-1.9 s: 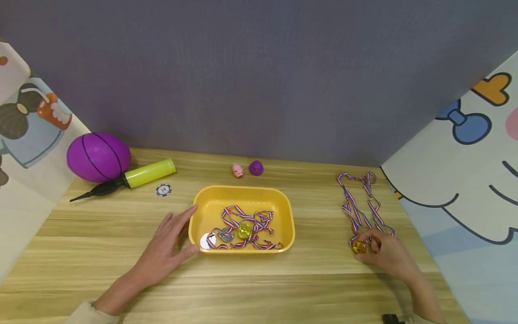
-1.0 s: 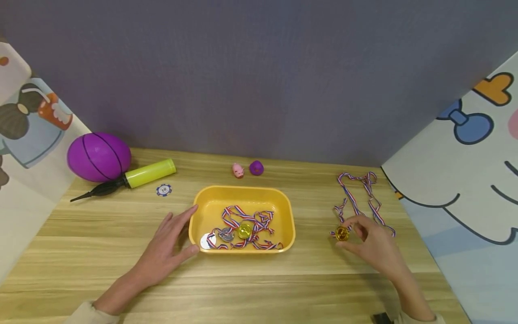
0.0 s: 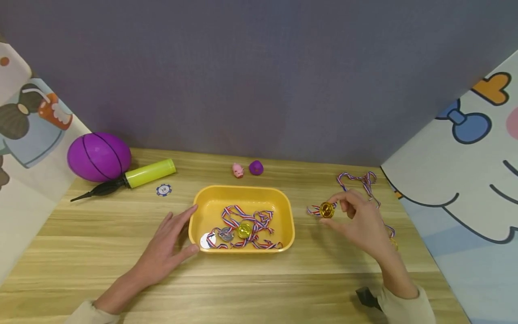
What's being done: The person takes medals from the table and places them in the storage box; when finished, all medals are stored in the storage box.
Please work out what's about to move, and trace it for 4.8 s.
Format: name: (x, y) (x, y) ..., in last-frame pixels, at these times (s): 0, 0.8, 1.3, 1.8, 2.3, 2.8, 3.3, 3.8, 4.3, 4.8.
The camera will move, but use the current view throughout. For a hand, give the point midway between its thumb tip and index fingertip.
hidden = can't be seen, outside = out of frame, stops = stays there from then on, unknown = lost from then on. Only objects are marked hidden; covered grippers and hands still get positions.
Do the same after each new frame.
gold medal with striped ribbon: (327, 210) (325, 192) (305, 195) (286, 210) (271, 224) (267, 232) (265, 237) stops
right hand: (328, 216) (326, 197) (306, 200) (285, 216) (271, 230) (268, 236) (267, 237) (272, 226) (296, 220) (322, 223)

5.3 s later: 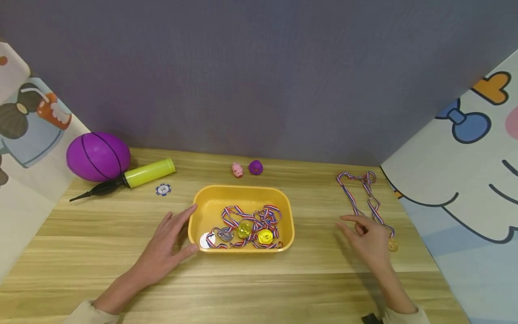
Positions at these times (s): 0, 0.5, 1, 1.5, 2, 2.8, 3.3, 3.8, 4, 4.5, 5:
bronze medal with striped ribbon: hidden hidden hidden hidden (378, 246) (375, 247) (375, 239) (367, 225) (362, 221) (343, 219) (338, 223)
right hand: (343, 224) (357, 229) (372, 235) (382, 245) (383, 249) (380, 251) (379, 242) (373, 228) (367, 224) (346, 222) (337, 221)

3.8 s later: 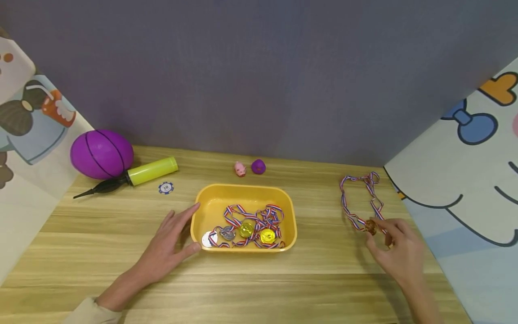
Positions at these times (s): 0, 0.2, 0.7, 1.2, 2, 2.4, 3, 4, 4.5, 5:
bronze medal with striped ribbon: (371, 226) (365, 222) (346, 219) (341, 223) (333, 212) (335, 200) (343, 179) (276, 188) (234, 204) (250, 185)
right hand: (376, 229) (370, 225) (349, 222) (340, 222) (333, 214) (337, 201) (347, 177) (276, 187) (233, 205) (249, 184)

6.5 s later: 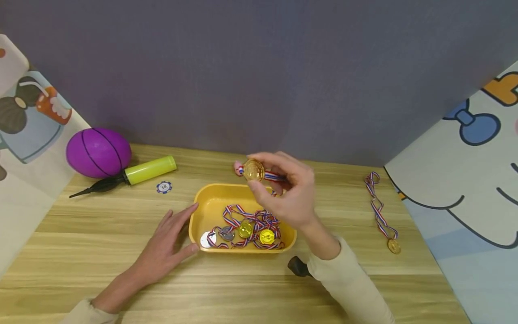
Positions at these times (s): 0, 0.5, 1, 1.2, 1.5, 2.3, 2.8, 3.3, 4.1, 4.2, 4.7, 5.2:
bronze medal with striped ribbon: (253, 170) (238, 194) (240, 202) (241, 208) (240, 213) (239, 219) stops
right hand: (252, 169) (238, 196) (239, 205) (239, 209) (239, 214) (238, 225) (243, 221) (265, 214) (320, 218) (329, 220) (356, 228) (378, 237)

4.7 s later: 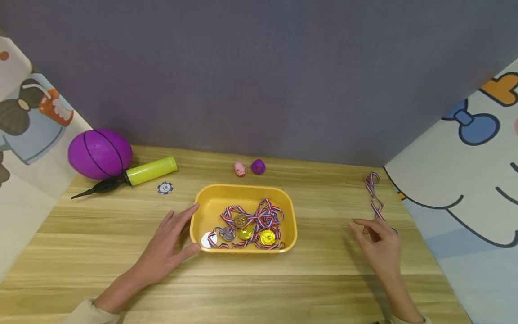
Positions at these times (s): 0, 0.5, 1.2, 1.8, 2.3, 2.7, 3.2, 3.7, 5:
bronze medal with striped ribbon: hidden hidden (394, 245) (388, 244) (366, 240) (362, 232) (351, 218) (338, 219) (327, 218)
right hand: (356, 228) (378, 237) (402, 245) (393, 248) (369, 244) (365, 235) (355, 221) (337, 219) (327, 218)

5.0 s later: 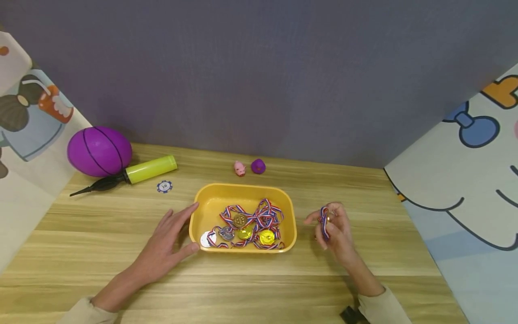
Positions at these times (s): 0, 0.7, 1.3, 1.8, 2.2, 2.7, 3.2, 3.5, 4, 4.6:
bronze medal with striped ribbon: (327, 219) (321, 212) (303, 202) (294, 193) (283, 185) (272, 168) (263, 178) (255, 195) (258, 206) (258, 216)
right hand: (326, 219) (322, 215) (305, 204) (292, 196) (282, 187) (273, 167) (263, 178) (254, 196) (256, 209) (257, 219)

